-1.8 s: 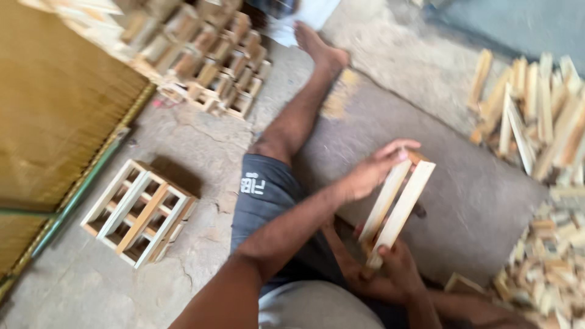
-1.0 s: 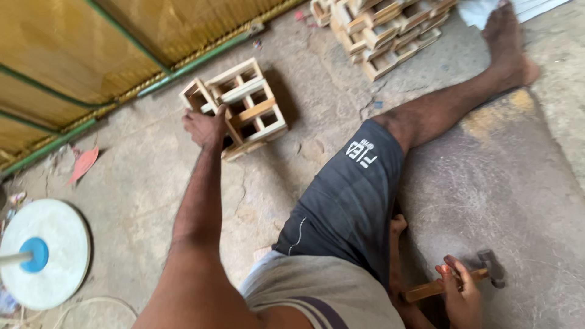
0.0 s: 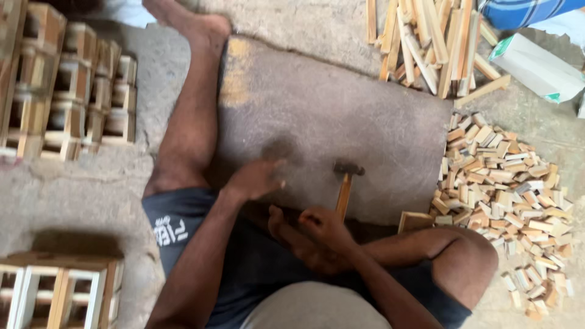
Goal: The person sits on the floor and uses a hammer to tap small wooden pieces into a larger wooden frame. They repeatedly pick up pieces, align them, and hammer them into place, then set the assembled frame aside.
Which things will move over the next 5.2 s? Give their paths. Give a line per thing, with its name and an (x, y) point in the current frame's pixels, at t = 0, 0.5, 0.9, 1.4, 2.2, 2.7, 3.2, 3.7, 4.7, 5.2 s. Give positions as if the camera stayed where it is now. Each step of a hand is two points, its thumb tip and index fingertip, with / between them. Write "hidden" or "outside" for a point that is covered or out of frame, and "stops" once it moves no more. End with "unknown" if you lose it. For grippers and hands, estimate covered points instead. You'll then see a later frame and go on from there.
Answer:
wooden-handled hammer: (344, 195) (344, 195) (344, 195) (344, 195) (344, 195) (344, 195) (344, 195) (344, 195) (336, 190) (335, 181)
pale long wooden slat: hidden (465, 29) (356, 119) (250, 154) (243, 151) (237, 149) (228, 146) (248, 156) (246, 161) (239, 157)
small tan wooden block: hidden hidden hidden hidden (448, 182) (447, 161) (307, 158) (288, 163) hidden hidden
left hand: (280, 185)/(280, 161) (278, 172)/(277, 149) (289, 160)/(286, 143) (241, 135)/(246, 130) (234, 123)/(243, 123) (231, 120)/(245, 121) (219, 116)/(219, 103) (289, 169)/(291, 152) (286, 169)/(286, 158) (278, 159)/(270, 138)
right hand: (301, 220)/(301, 219) (430, 57)/(439, 53) (371, 165)/(364, 159) (289, 208)/(284, 201) (439, 180)/(452, 178) (455, 169)/(447, 162) (307, 168)/(306, 153) (287, 170)/(288, 158) (339, 223)/(344, 216) (332, 216)/(335, 216)

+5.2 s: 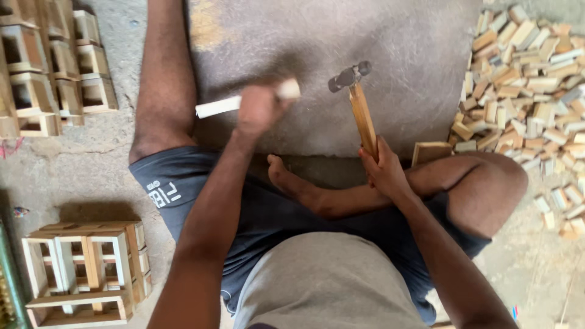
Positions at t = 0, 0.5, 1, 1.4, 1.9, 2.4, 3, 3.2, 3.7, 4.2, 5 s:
wooden-handled hammer: (361, 111) (347, 158) (347, 158) (347, 158) (347, 158) (343, 155) (339, 127) (350, 115) (354, 154) stops
pale long wooden slat: (247, 101) (287, 92) (300, 93) (246, 71) (253, 100) (259, 101) (251, 102) (250, 101) (283, 94) stops
small tan wooden block: hidden (251, 75) (259, 61) (268, 44) hidden hidden hidden hidden (331, 86) stops
small pale wooden block: hidden (518, 94) (475, 73) (342, 105) (305, 101) hidden hidden hidden (239, 99) stops
long wooden slat with orange edge: hidden hidden hidden hidden hidden hidden hidden hidden outside outside (272, 70)
left hand: (290, 97)/(278, 72) (248, 88)/(237, 90) (291, 90)/(281, 69) (263, 58)/(259, 26) (302, 109)/(302, 89) (302, 109)/(301, 94) (296, 110)/(295, 96) (299, 110)/(296, 95) (248, 108)/(246, 93) (252, 85)/(240, 64) (306, 65)/(303, 41)
right hand: (358, 153)/(362, 152) (499, 96)/(504, 97) (479, 78)/(484, 65) (336, 117)/(337, 97) (299, 111)/(303, 101) (339, 150)/(344, 147) (340, 145)/(344, 132) (350, 150)/(354, 146) (412, 42)/(418, 38) outside (382, 131)/(378, 124)

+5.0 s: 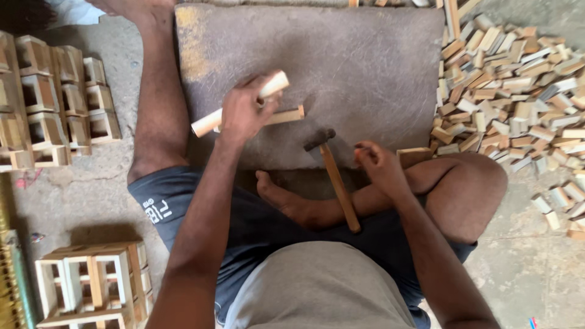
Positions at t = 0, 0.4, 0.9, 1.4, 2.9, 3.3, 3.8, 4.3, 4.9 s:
wooden-handled hammer: (333, 172) (333, 172) (339, 150) (341, 130) (374, 127) (330, 138) (328, 146) (321, 147) (324, 135)
pale long wooden slat: (263, 119) (255, 127) (260, 125) (259, 126) (254, 124) (256, 127) stops
long wooden slat with orange edge: (240, 104) (261, 120) (267, 118) (264, 120) stops
left hand: (277, 96)/(274, 76) (299, 126)/(293, 108) (300, 123)/(297, 110) (303, 121)/(296, 109) (296, 124)/(292, 111) (296, 127)/(293, 112) (294, 126)/(293, 114) (293, 126)/(293, 113) (297, 124)/(290, 79)
right hand: (357, 151)/(356, 145) (336, 169)/(337, 158) (331, 156)/(335, 145) (339, 144)/(351, 120) (362, 145)/(360, 149) (323, 153)/(325, 161) (319, 159)/(321, 164) (318, 159)/(320, 163) (330, 152)/(337, 147)

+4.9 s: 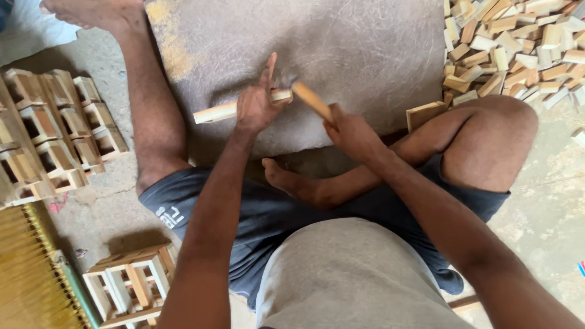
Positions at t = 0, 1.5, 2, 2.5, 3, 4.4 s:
wooden-handled hammer: (318, 106) (328, 135) stops
pale long wooden slat: (243, 110) (91, 326) (107, 316) (105, 319) outside hidden
long wooden slat with orange edge: (242, 105) (115, 323) (131, 318) (128, 320) (117, 320) (117, 320)
left hand: (288, 99)/(270, 51) (102, 310)/outside (130, 318)/outside (125, 320)/outside (162, 172)/(133, 161) (219, 106)/(213, 85)
right hand: (325, 125)/(333, 117) (283, 176)/(279, 163) (277, 187)/(275, 172) (278, 206)/(273, 193) (281, 207)/(298, 204) outside

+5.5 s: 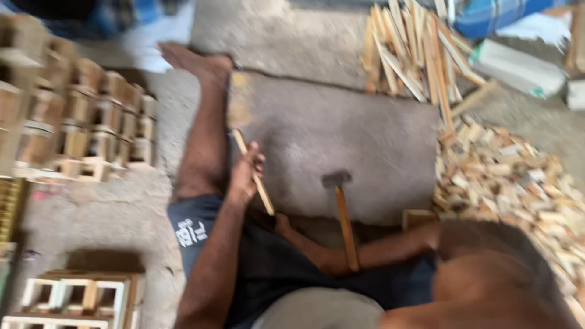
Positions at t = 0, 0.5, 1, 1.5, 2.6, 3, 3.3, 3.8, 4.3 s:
wooden-handled hammer: (344, 212) (344, 212) (344, 212) (344, 212) (344, 212) (344, 212) (344, 212) (344, 212) (338, 227)
golden long wooden slat: (254, 172) (263, 184) (261, 184) (270, 187) (254, 181) (283, 151) (291, 173) (308, 180) (300, 182)
small light wooden block: hidden hidden hidden hidden (319, 206) (310, 188) stops
left hand: (255, 146)/(257, 150) (253, 155)/(259, 147) (238, 156)/(250, 156) (244, 161)/(255, 162) (236, 157)/(254, 149) (287, 157)/(285, 143) (309, 193)/(310, 178) (311, 193)/(312, 179) (307, 194)/(307, 182)
right hand: (291, 252)/(279, 243) (332, 239)/(335, 230) (523, 176)/(494, 169) (459, 184)/(462, 165) (318, 209)/(316, 202) (306, 195)/(309, 182) (309, 192)/(310, 182) (311, 193)/(312, 181) (344, 243)/(347, 244)

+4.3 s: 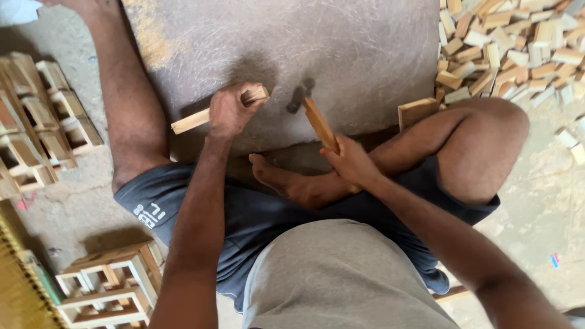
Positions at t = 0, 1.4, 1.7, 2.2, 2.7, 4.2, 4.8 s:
wooden-handled hammer: (319, 123) (327, 128) (331, 143) stops
golden long wooden slat: (220, 110) (200, 94) (254, 95) (257, 93) (238, 94) (200, 106) (210, 102)
small light wooden block: (265, 93) (148, 45) (206, 87) (212, 90) (188, 93) hidden hidden
small cream wooden block: hidden hidden hidden (513, 0) (369, 60) (255, 92) (259, 87)
left hand: (264, 100)/(258, 84) (149, 71)/(150, 69) (214, 95)/(202, 101) (209, 79)/(193, 75) (269, 91)/(272, 76) (250, 102)/(247, 79) (257, 97)/(253, 81)
right hand: (321, 149)/(327, 146) (330, 162)/(340, 148) (449, 62)/(450, 56) (488, 19)/(503, 8) (383, 56)/(367, 41) (257, 98)/(250, 83) (306, 112)/(330, 83)

